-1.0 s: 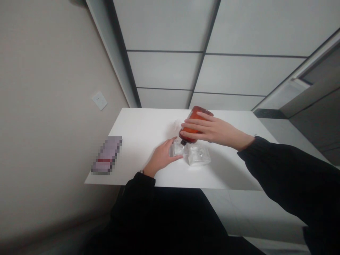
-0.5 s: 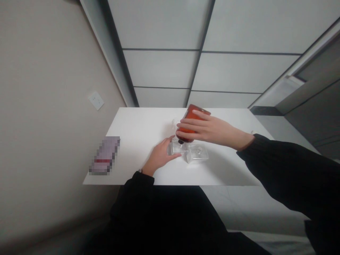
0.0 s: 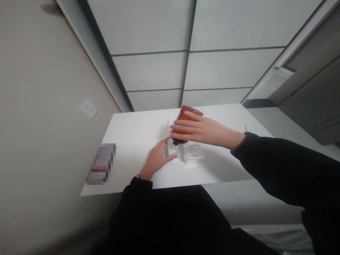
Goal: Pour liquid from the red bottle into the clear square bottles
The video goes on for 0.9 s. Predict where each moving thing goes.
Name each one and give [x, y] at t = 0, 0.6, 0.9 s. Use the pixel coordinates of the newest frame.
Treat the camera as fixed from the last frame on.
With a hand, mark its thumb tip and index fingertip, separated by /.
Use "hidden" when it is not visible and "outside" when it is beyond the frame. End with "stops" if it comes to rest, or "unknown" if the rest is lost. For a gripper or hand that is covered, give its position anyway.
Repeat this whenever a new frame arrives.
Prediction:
red bottle: [185, 124] [209, 129] [230, 140]
right hand: [186, 131]/[170, 135] [205, 142]/[209, 121] [224, 145]/[235, 130]

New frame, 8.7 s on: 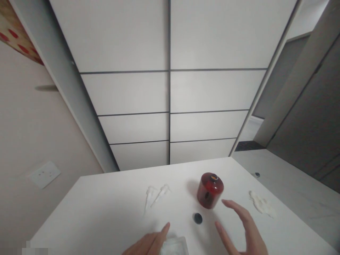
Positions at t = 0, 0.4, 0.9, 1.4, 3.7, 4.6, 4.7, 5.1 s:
red bottle: [210, 191] [210, 191] [210, 191] [210, 191] [210, 191] [195, 240] [194, 242] [192, 240]
black bottle cap: [198, 218] hidden hidden hidden [212, 179] [201, 231] [200, 232] [195, 232]
white pump dispenser top: [149, 196] [149, 196] [149, 196] [151, 196] [133, 252] stops
white pump dispenser top: [162, 192] [162, 192] [169, 199] [181, 212] [163, 246] stops
right hand: [220, 220]/[225, 204] [181, 205]/[174, 195] [178, 202]/[170, 197] [180, 214]/[182, 209] [210, 177]/[209, 174] [196, 241]/[194, 228] [193, 246]/[190, 229] [189, 250]/[190, 229]

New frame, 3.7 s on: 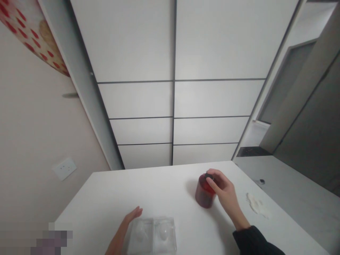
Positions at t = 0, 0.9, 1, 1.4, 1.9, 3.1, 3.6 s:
red bottle: [206, 191] [191, 225] [191, 227] [189, 226] [190, 228] [188, 232] [188, 232]
black bottle cap: [209, 177] [196, 218] [195, 218] [192, 218] [192, 220] [189, 215] [189, 215]
right hand: [207, 175]/[207, 173] [191, 224]/[191, 215] [189, 228]/[188, 215] [186, 230]/[187, 216] [189, 228]/[181, 220] [196, 185]/[194, 172] [195, 177]/[197, 169]

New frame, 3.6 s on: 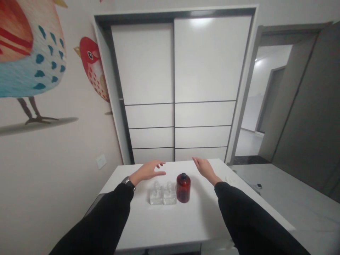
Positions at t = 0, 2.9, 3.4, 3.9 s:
left hand: [164, 170]/[164, 163] [159, 199]/[161, 180] [160, 198]/[162, 176] [161, 200]/[160, 173]

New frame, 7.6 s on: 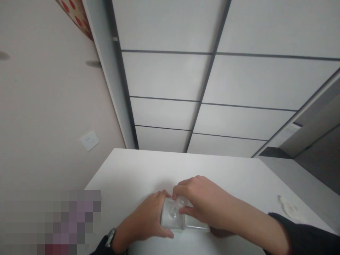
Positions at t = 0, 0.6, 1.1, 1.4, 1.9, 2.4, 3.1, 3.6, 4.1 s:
white pump dispenser top: [181, 203] [187, 173] [175, 176] [174, 179] stops
white pump dispenser top: [198, 207] [198, 207] [198, 207] [198, 207] [203, 204] [207, 201] [209, 199] [192, 175] [187, 180]
right hand: [182, 214]/[173, 203] [184, 176]/[184, 174] [174, 179]/[169, 173] [190, 204]/[184, 188] [210, 211]/[206, 211] [215, 208]/[214, 211] [217, 206]/[213, 210] [194, 174]/[191, 174] [193, 175]/[186, 171]

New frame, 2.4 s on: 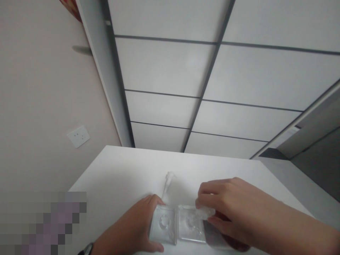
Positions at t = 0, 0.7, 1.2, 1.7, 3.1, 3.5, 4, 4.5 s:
red bottle: [233, 237] [233, 237] [233, 237] [233, 237] [223, 226] [221, 227] [219, 220] [219, 223]
black bottle cap: hidden hidden hidden hidden hidden hidden [235, 173] [201, 175]
white pump dispenser top: [205, 212] [206, 212] [188, 179] [182, 184] [182, 184] hidden hidden hidden
right hand: [213, 221]/[212, 226] [215, 219]/[211, 227] [190, 177]/[187, 177] [189, 179]/[182, 173] outside/[214, 210] outside/[212, 206] outside/[217, 208] outside/[217, 212]

